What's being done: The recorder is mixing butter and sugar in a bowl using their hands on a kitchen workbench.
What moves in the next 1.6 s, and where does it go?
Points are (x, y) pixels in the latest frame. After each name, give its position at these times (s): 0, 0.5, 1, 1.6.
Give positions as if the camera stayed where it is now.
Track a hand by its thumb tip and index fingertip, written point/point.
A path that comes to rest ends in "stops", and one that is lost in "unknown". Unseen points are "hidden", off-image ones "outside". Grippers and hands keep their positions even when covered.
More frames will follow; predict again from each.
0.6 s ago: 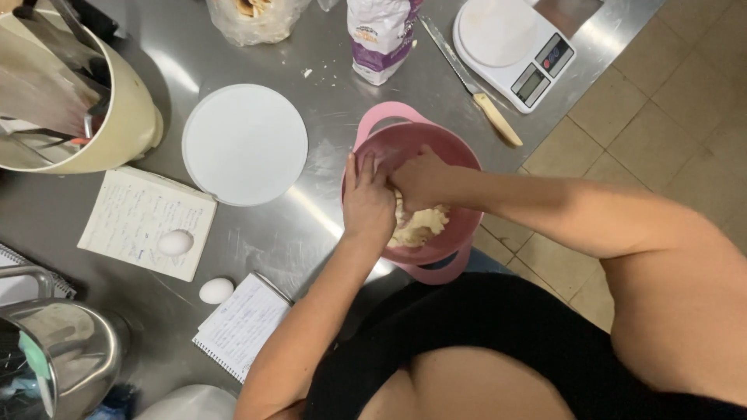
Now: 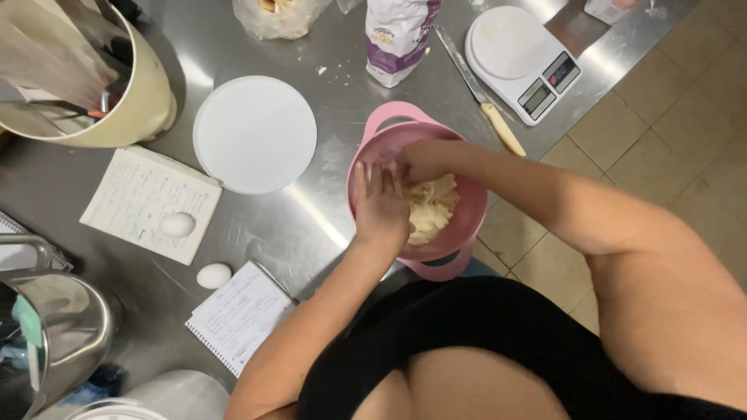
left hand: (417, 228)/(393, 173) (402, 206)/(394, 181) (408, 189)/(401, 158) (403, 200)/(395, 176)
right hand: (410, 190)/(411, 180) (427, 200)/(427, 180) (417, 179)/(417, 164) (418, 181)/(421, 163)

